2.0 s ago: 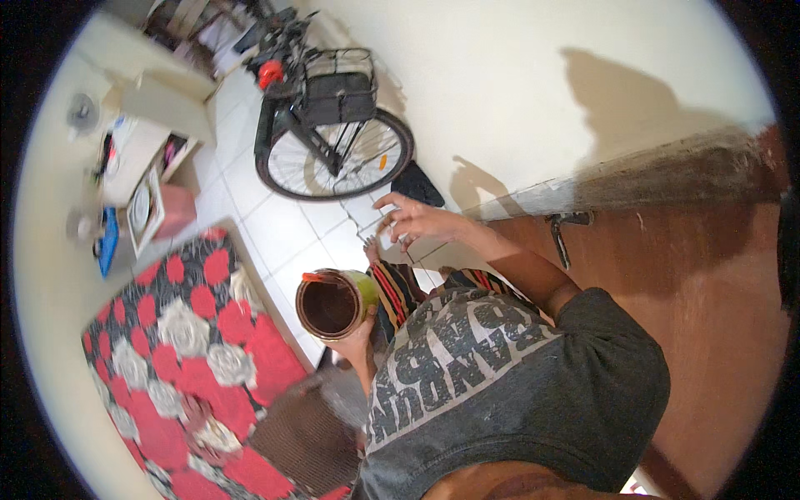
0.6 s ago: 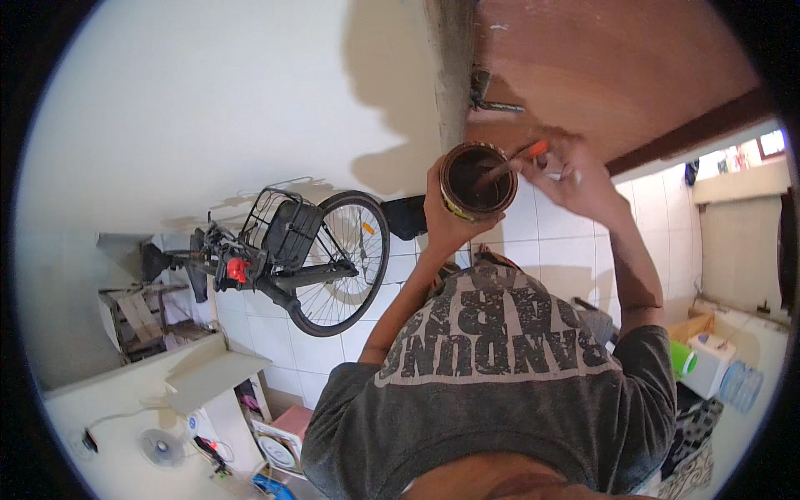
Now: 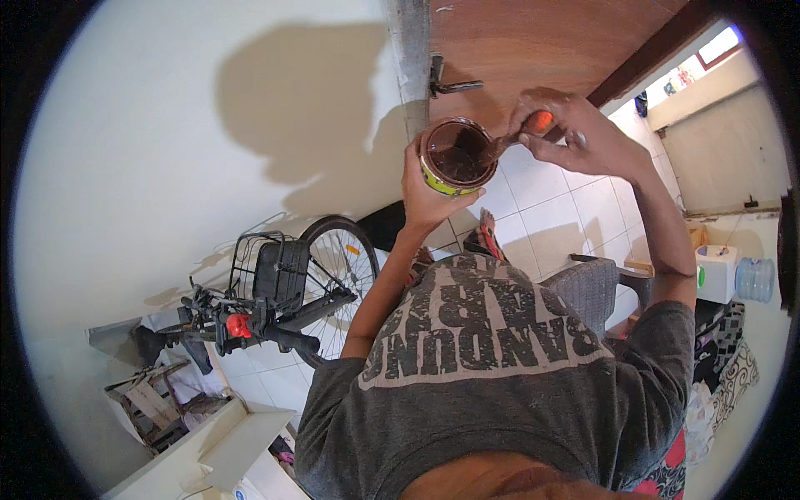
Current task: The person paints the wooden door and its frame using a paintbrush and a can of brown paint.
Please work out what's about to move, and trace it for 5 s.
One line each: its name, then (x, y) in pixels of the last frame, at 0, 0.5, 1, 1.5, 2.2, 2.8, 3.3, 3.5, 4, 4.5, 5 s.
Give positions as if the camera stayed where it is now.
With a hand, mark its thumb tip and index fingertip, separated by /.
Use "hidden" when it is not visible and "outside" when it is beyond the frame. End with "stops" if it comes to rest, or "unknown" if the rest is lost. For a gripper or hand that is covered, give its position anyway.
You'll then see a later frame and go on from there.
open can of brown paint: (458, 155) (471, 160) (457, 147) (444, 138) (435, 132) (418, 163) (419, 172) (419, 175) (415, 181) stops
paintbrush with orange-tipped handle: (512, 137) (486, 111) (499, 103) (519, 134) (540, 44) outside outside (474, 26) (471, 26) outside (447, 51)
left hand: (480, 189)/(431, 131) (492, 195)/(444, 130) (482, 183)/(431, 120) (470, 171)/(418, 116) (465, 165)/(411, 109) (447, 191)/(396, 144) unknown
right hand: (528, 139)/(520, 129) (493, 104)/(495, 93) (521, 111)/(519, 93) (541, 151)/(537, 138) (555, 42)/(547, 37) (531, 4)/outside outside (494, 45)/(491, 27) (490, 38)/(489, 19) (502, 2)/outside (457, 61)/(457, 47)

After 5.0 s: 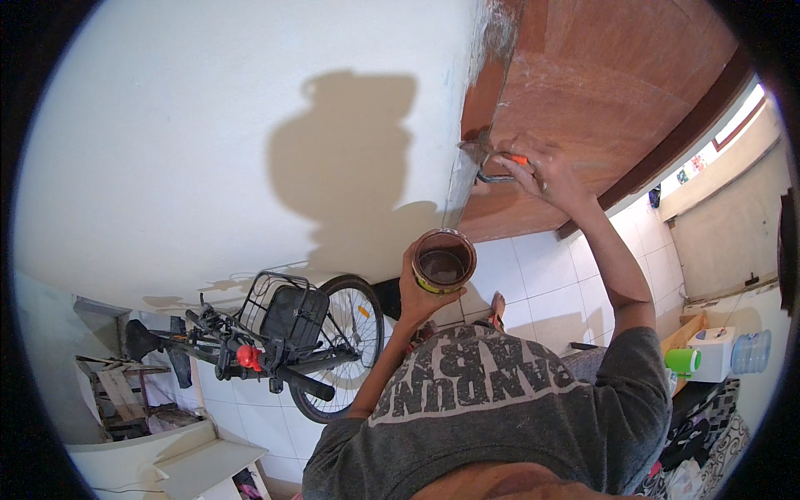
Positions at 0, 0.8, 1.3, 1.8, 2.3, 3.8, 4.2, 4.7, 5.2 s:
paintbrush with orange-tipped handle: (495, 152) (511, 123) (531, 100) (565, 29) (528, 122) outside (599, 3) (582, 14) (570, 20)
right hand: (501, 163)/(503, 150) (523, 142)/(526, 126) (545, 131)/(541, 114) (574, 47)/(574, 20) (538, 147)/(538, 128) outside (626, 9)/(623, 3) (605, 17)/(605, 15) (591, 21)/(593, 20)

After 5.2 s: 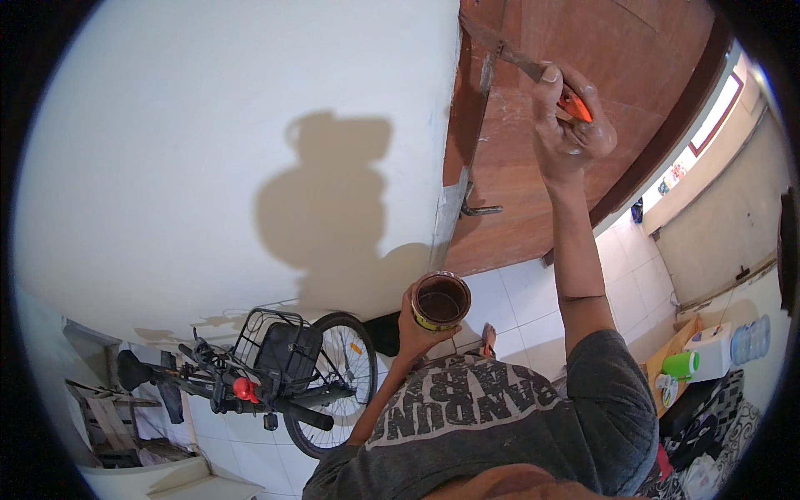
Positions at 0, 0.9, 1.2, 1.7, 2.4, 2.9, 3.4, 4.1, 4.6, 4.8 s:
paintbrush with orange-tipped handle: (528, 66) (520, 92) (514, 104) (523, 149) (512, 107) (508, 118) (513, 94) (512, 98) (514, 92) (510, 108)
right hand: (545, 65)/(548, 63) (538, 95)/(539, 92) (527, 109)/(531, 103) (540, 153)/(545, 140) (527, 118)/(524, 98) (522, 130)/(518, 111) (530, 105)/(525, 85) (527, 105)/(523, 85) (527, 98)/(523, 80) (526, 112)/(522, 95)

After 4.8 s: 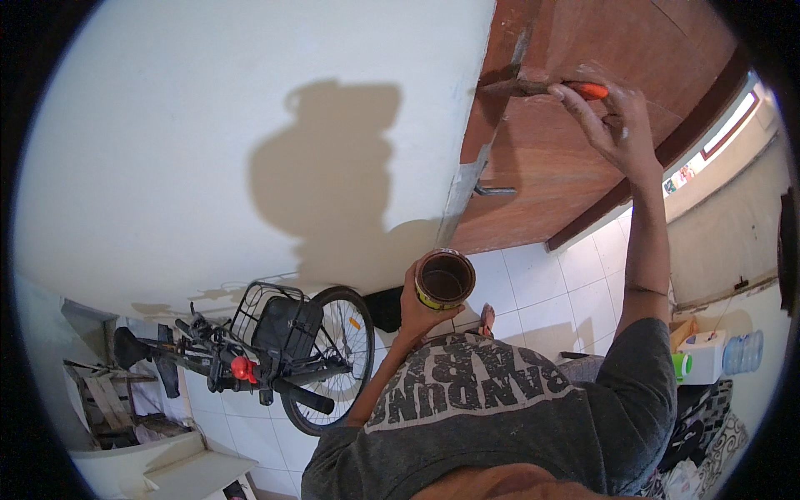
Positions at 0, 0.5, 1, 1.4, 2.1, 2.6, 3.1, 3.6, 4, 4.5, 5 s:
paintbrush with orange-tipped handle: (542, 89) (546, 96) (551, 86) (553, 84) (547, 86) (558, 71) (556, 72) (548, 84) (607, 35) (575, 81) (564, 78)
right hand: (559, 94)/(556, 77) (558, 90)/(561, 83) (567, 75)/(569, 72) (566, 75)/(573, 69) (561, 76)/(563, 74) (575, 62)/(579, 59) (571, 62)/(574, 59) (560, 74)/(565, 68) (624, 42)/(627, 30) (601, 87)/(602, 81) (592, 82)/(592, 80)

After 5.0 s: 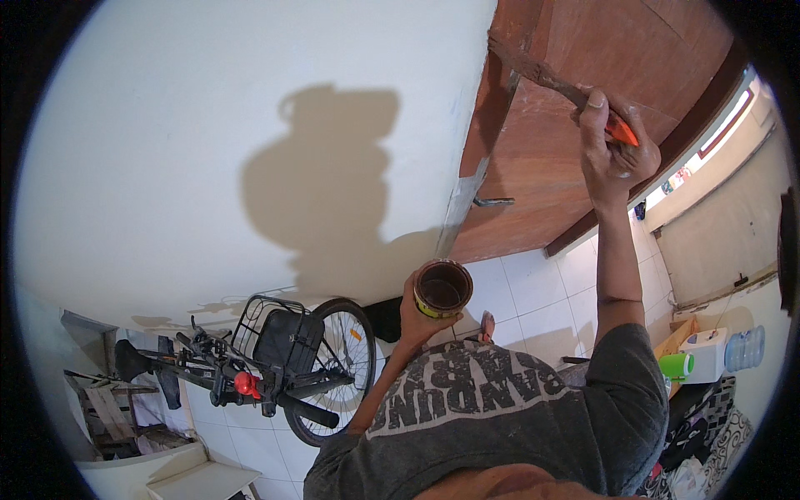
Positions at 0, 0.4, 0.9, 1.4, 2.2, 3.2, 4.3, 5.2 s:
open can of brown paint: (445, 288) (445, 288) (441, 287) (441, 291) (454, 297) (461, 284) (458, 293) (469, 295)
paintbrush with orange-tipped handle: (565, 90) (569, 93) (603, 2) (553, 134) (559, 102) hidden (538, 140) (544, 153)
right hand: (594, 94)/(593, 91) (593, 93)/(592, 89) (624, 37)/(631, 8) (566, 169)/(553, 140) (579, 118)/(565, 101) unknown

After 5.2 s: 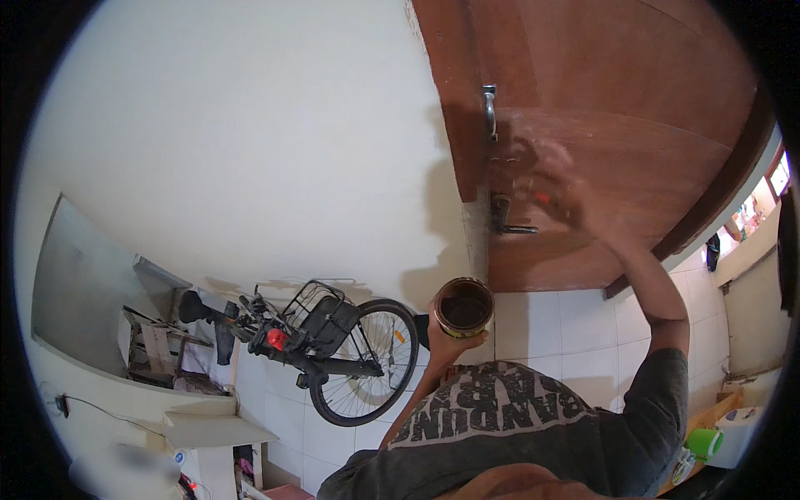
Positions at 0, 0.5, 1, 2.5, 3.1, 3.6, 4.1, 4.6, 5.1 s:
open can of brown paint: (462, 307) (460, 301) (461, 300) (448, 298) stops
paintbrush with orange-tipped handle: (518, 177) (517, 168) (510, 85) (527, 144) (529, 162) (531, 193) (522, 97) (546, 79) (537, 137)
left hand: (487, 333)/(449, 291) (485, 324)/(447, 283) (486, 324)/(451, 284) (471, 323)/(435, 289) stops
right hand: (530, 202)/(520, 175) (508, 188)/(492, 164) (531, 132)/(516, 109) (532, 179)/(539, 156) (527, 175)/(525, 156) (536, 209)/(536, 189) (539, 121)/(547, 96) (542, 79)/(542, 58) (537, 132)/(542, 112)

